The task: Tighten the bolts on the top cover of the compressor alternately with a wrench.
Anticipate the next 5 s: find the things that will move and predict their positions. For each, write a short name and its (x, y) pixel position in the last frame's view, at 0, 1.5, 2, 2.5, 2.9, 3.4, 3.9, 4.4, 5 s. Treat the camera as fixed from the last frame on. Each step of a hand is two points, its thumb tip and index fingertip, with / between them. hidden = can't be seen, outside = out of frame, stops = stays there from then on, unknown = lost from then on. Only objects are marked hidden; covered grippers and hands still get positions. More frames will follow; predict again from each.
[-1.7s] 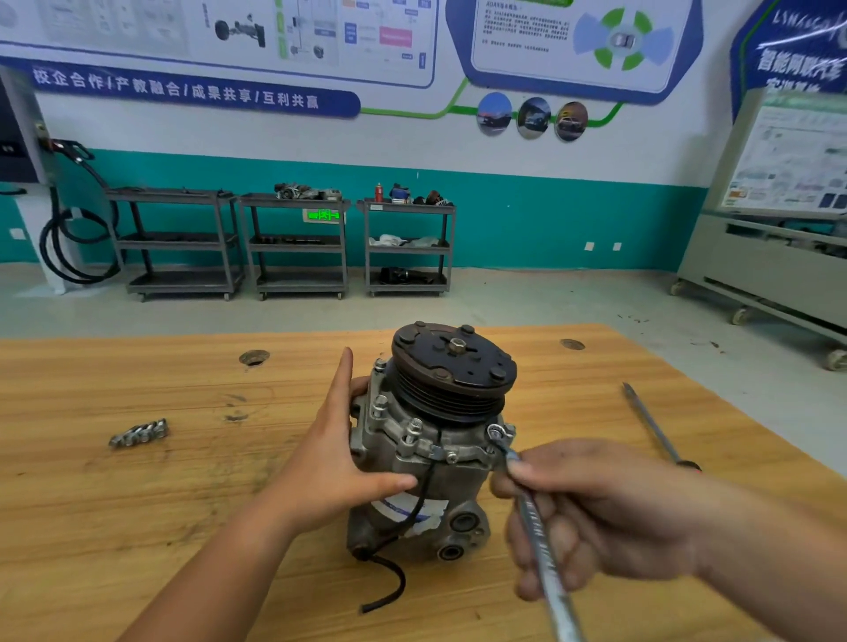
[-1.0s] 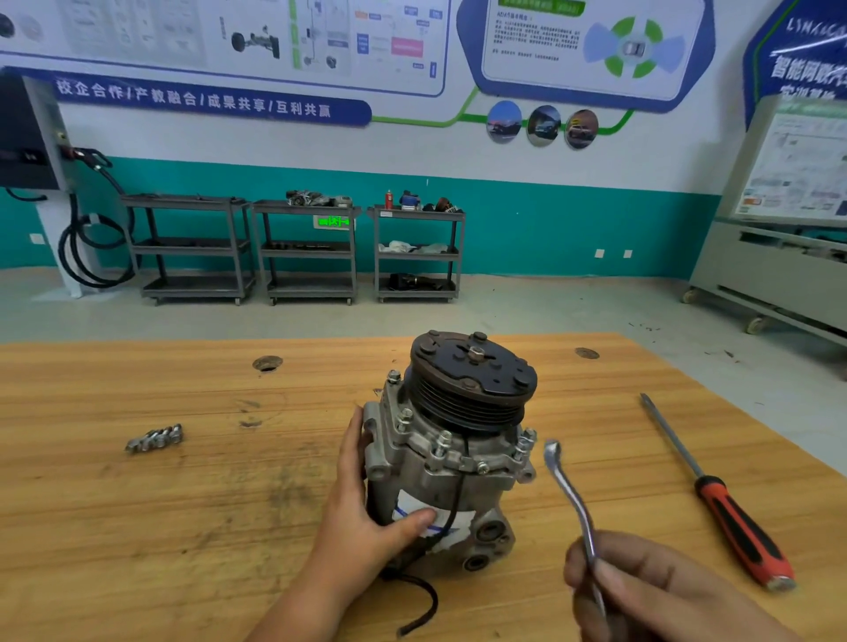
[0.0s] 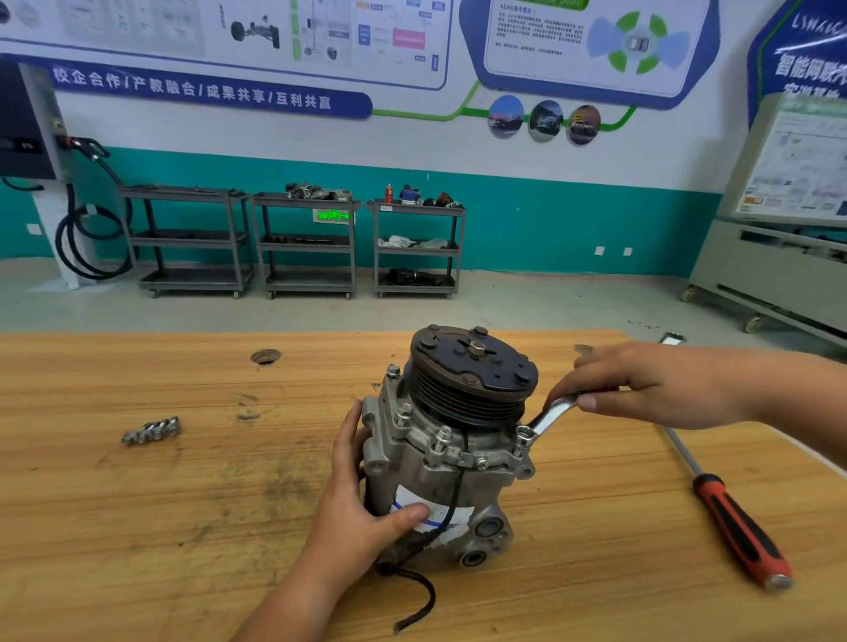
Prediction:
silver offset ring wrench: (606, 381) (533, 548) (655, 419) (591, 378) (661, 513) (395, 472) (607, 598) (617, 406) (598, 385)
left hand: (429, 510)/(356, 396) (429, 515)/(361, 399) (431, 508)/(355, 396) (427, 511)/(357, 398) (427, 508)/(357, 398) (437, 507)/(372, 398) (424, 511)/(359, 398) (427, 511)/(358, 397) (435, 499)/(372, 370)
right hand: (568, 401)/(536, 403) (508, 527)/(459, 507) (616, 429)/(579, 422) (559, 398)/(533, 404) (584, 464)/(595, 488) (469, 441)/(421, 445) (567, 603)/(552, 597) (587, 416)/(554, 406) (551, 407)/(564, 418)

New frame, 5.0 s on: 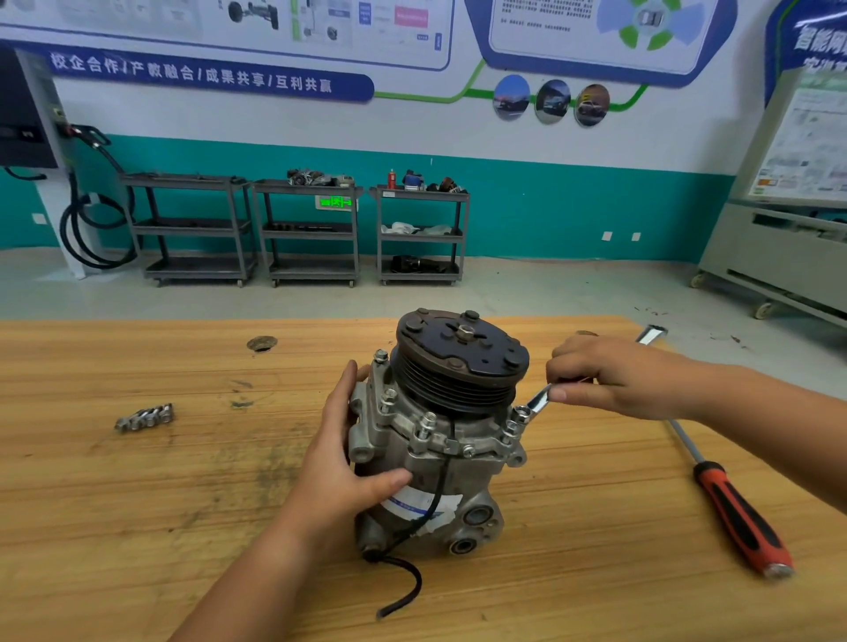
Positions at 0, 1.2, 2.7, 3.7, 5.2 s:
silver offset ring wrench: (593, 371) (646, 505) (604, 396) (494, 532) (614, 382)
left hand: (420, 488)/(359, 355) (438, 491)/(356, 359) (366, 458)/(352, 389) (376, 450)/(359, 388) (377, 456)/(361, 389)
right hand: (543, 393)/(558, 404) (542, 427)/(561, 429) (565, 407)/(535, 430) (511, 436)/(483, 471) (575, 381)/(592, 417)

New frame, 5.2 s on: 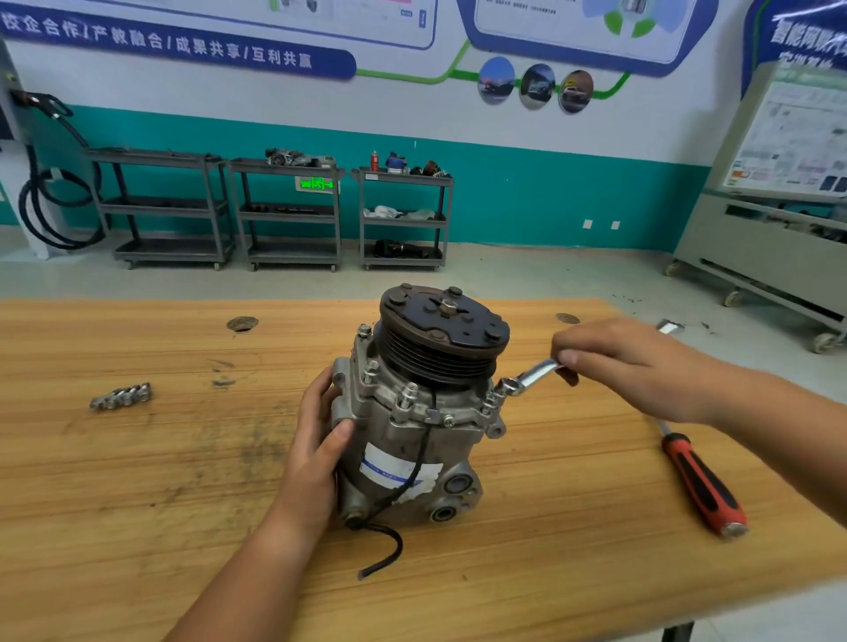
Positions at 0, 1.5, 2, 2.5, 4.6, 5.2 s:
silver offset ring wrench: (590, 352) hidden hidden (632, 478) (553, 491) (557, 520)

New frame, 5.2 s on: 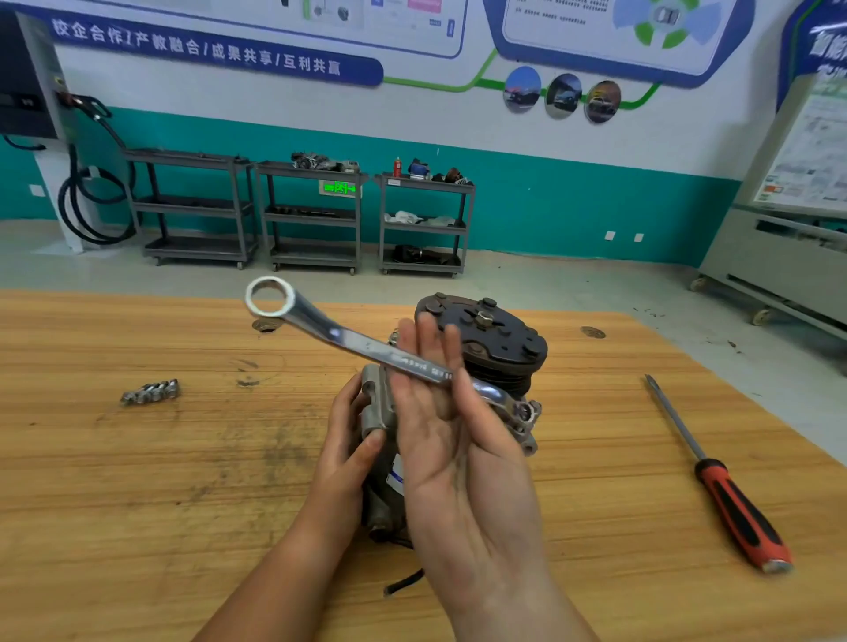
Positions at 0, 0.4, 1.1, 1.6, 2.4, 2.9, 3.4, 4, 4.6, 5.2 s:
silver offset ring wrench: (599, 548) (600, 567) (656, 520) (721, 492) (610, 376) (672, 512) (552, 537) (689, 382) (603, 372) (587, 389)

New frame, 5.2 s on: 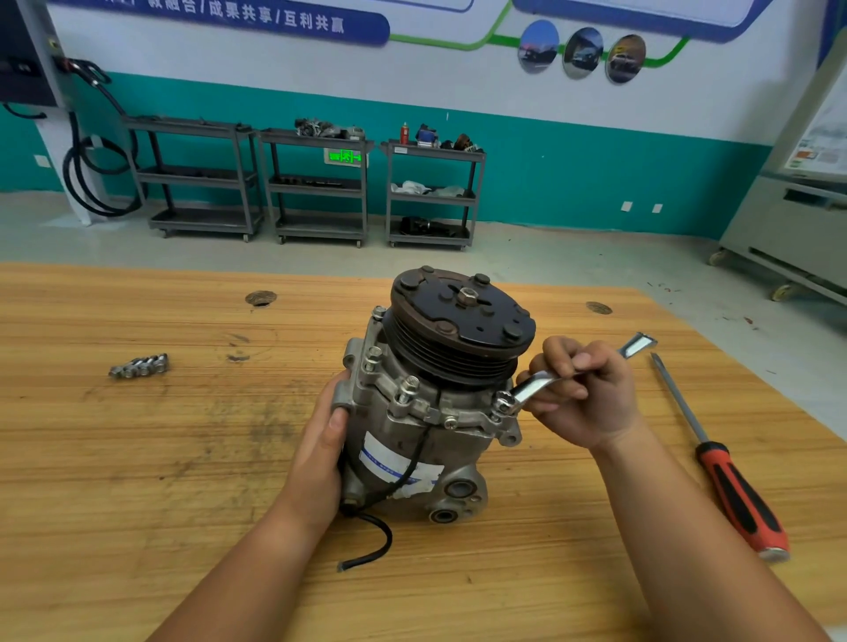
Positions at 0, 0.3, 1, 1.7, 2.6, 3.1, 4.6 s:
silver offset ring wrench: (577, 371) (581, 351) (638, 418) (474, 563) (597, 356) (573, 350) (551, 524)
left hand: (359, 404)/(364, 374) (356, 403)/(367, 376) (357, 412)/(364, 374) (358, 409)/(370, 376) (353, 405)/(366, 374) (357, 412)/(354, 348) (345, 409)/(350, 344)
right hand: (561, 360)/(556, 371) (560, 339)/(551, 353) (593, 400)/(584, 411) (386, 596)/(448, 435) (581, 347)/(552, 358) (531, 340)/(518, 350) outside/(548, 419)

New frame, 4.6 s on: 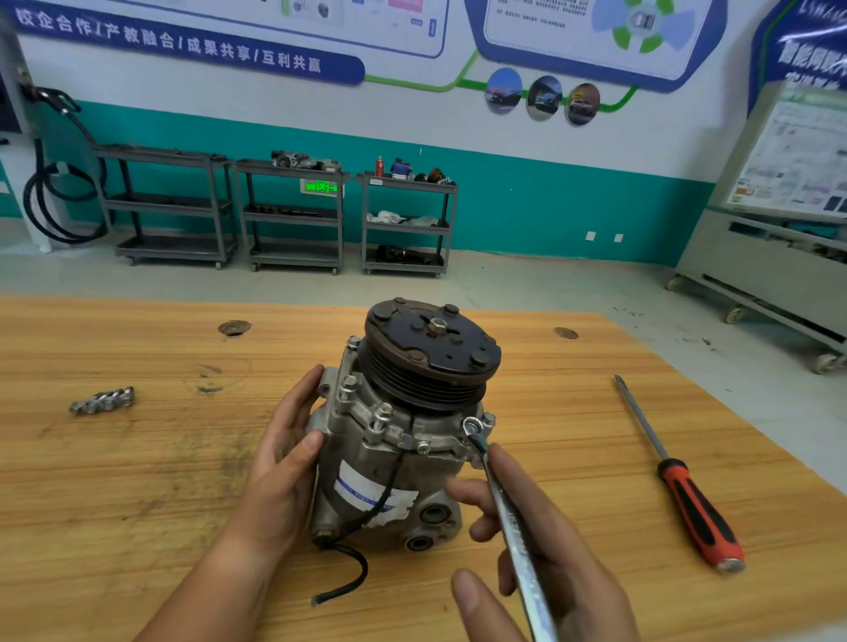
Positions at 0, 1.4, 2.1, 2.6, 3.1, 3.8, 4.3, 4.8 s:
silver offset ring wrench: (512, 536) (539, 380) (499, 559) (655, 517) (646, 499) (601, 399) (555, 378) (557, 404)
left hand: (319, 438)/(325, 372) (334, 449)/(339, 392) (343, 453)/(341, 392) (337, 457)/(341, 391) (332, 450)/(336, 395) (339, 451)/(338, 390) (342, 446)/(341, 400) (336, 443)/(326, 375)
right hand: outside/(509, 438) (529, 366)/(522, 385) (453, 546)/(439, 492) (664, 523)/(577, 467) (626, 445)/(556, 429) (587, 380)/(547, 392) (539, 376)/(519, 386) (523, 386)/(511, 391)

